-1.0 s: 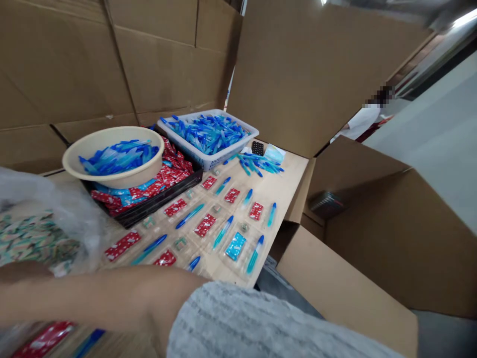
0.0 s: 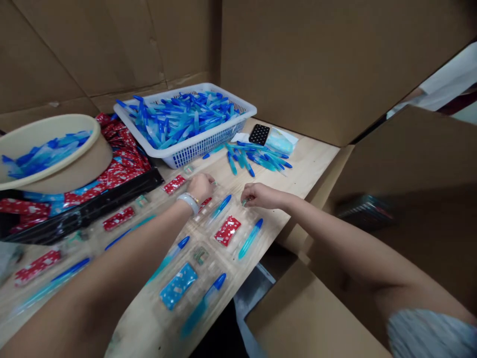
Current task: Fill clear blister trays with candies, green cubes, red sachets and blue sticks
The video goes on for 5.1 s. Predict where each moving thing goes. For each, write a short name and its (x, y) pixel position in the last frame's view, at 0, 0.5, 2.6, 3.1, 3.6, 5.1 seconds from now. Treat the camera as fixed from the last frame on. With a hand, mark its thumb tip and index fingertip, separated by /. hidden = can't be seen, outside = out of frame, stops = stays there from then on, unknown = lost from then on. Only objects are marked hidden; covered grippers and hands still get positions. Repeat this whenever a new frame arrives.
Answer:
small wrapped candy: (244, 202) (240, 207) (248, 212) stops
small wrapped candy: (213, 185) (213, 184) (199, 190) (86, 256) hidden hidden
left hand: (214, 186)/(214, 183) (215, 185)/(214, 184) (203, 187)/(208, 188) outside unknown
right hand: (246, 205)/(242, 204) (245, 209)/(241, 213) (214, 191)/(216, 195) outside unknown

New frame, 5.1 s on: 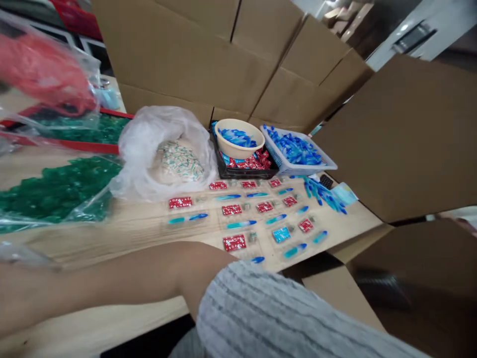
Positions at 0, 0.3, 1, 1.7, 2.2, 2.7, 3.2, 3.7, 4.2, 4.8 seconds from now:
clear blister tray: hidden hidden hidden hidden (140, 232) (140, 248) (139, 240) stops

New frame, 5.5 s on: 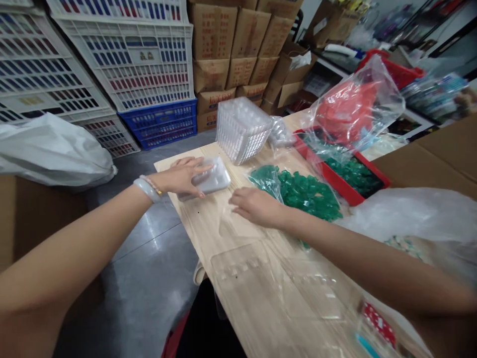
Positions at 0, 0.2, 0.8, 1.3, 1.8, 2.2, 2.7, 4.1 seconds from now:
clear blister tray: (244, 278) (244, 278) (244, 278) (244, 278) (244, 278) (252, 298) (262, 310) (262, 310)
clear blister tray: (242, 217) (241, 223) (241, 223) (241, 223) (264, 252) (308, 271) stops
clear blister tray: hidden hidden (210, 177) (219, 196) (214, 218) (223, 218) stops
green cube: hidden hidden hidden hidden hidden hidden (316, 210) (304, 259)
green cube: hidden hidden hidden hidden hidden hidden (303, 195) (276, 249)
left hand: (204, 196)/(212, 166) (201, 192)/(212, 167) (204, 191)/(204, 186) (195, 197)/(193, 201) (243, 237)/(237, 226) (285, 317)/(296, 278) (311, 197)/(310, 196) (280, 255)/(285, 248)
right hand: (233, 211)/(231, 207) (218, 191)/(214, 188) (218, 187)/(216, 186) (226, 200)/(227, 189) (261, 254)/(268, 231) (316, 219)/(305, 216) (313, 211)/(311, 207) (301, 261)/(298, 259)

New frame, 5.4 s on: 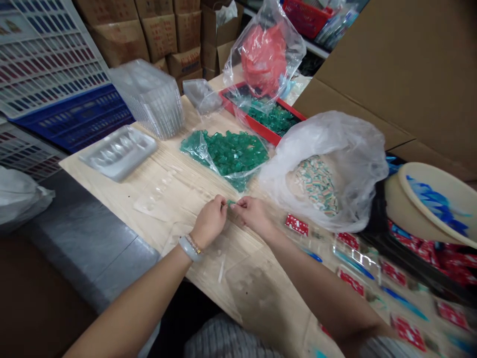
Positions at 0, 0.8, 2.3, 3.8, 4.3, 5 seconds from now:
green cube: hidden (220, 206) (222, 194) (224, 198) (235, 195) (220, 201)
left hand: (226, 206)/(228, 206) (222, 207)/(226, 206) (223, 195)/(228, 186) (222, 202)/(225, 206) (220, 221)/(222, 228) (206, 211)/(211, 215)
right hand: (231, 206)/(236, 209) (236, 207)/(234, 210) (227, 196)/(220, 192) (224, 195)/(226, 199) (230, 191)/(233, 195) (220, 206)/(219, 202)

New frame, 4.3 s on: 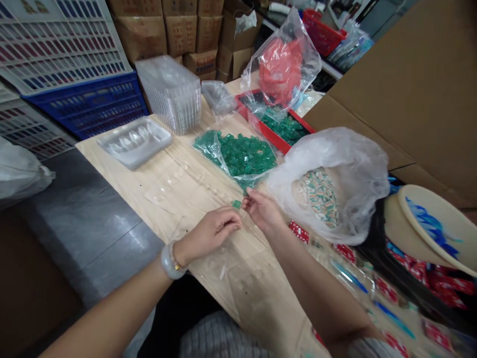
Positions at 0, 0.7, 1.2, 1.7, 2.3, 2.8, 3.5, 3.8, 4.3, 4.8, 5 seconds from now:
green cube: (247, 195) (228, 199) stops
green cube: hidden hidden hidden hidden hidden hidden (262, 153) (250, 163) (231, 180) (226, 188) (223, 197)
green cube: hidden hidden hidden hidden hidden hidden (248, 160) (240, 169) (222, 188) (200, 181) (200, 188)
left hand: (234, 217)/(234, 224) (216, 207)/(220, 212) (232, 179)/(235, 180) unknown
right hand: (243, 190)/(245, 194) (228, 204)/(227, 200) (248, 183)/(247, 174) (321, 160)/(324, 165) (295, 150)/(292, 150) (275, 149)/(274, 146) (268, 150)/(267, 146) (254, 160)/(253, 153) (230, 183)/(233, 174) (226, 188)/(226, 187) (222, 199)/(224, 197)

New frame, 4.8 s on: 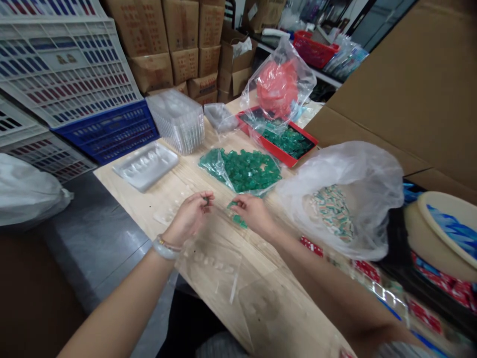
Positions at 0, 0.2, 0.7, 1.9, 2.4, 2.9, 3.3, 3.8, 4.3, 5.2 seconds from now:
clear blister tray: (214, 272) (214, 272) (214, 272) (214, 272) (214, 272) (221, 287) (227, 276) (227, 276) (227, 276) hidden
green cube: (233, 205) (230, 214) hidden (229, 214) stops
green cube: (206, 200) (207, 206) (225, 211) stops
green cube: hidden hidden hidden hidden hidden (245, 206) (214, 204) (214, 207) stops
green cube: hidden hidden hidden hidden hidden hidden (203, 225) (201, 216) (219, 233) (245, 280)
left hand: (212, 198)/(213, 195) (215, 207)/(214, 201) (225, 209)/(226, 205) (243, 173)/(245, 169) (254, 141)/(257, 138) (224, 288)/(230, 285) (210, 229)/(209, 220) (201, 219)/(205, 210) (216, 236)/(223, 222) (247, 278)/(247, 275)
right hand: (232, 206)/(232, 204) (229, 216)/(231, 214) (225, 207)/(225, 207) (267, 168)/(263, 166) (276, 166)/(271, 164) (247, 207)/(239, 203) (217, 206)/(210, 203) (210, 213)/(210, 211) (225, 233)/(219, 230) (253, 290)/(248, 281)

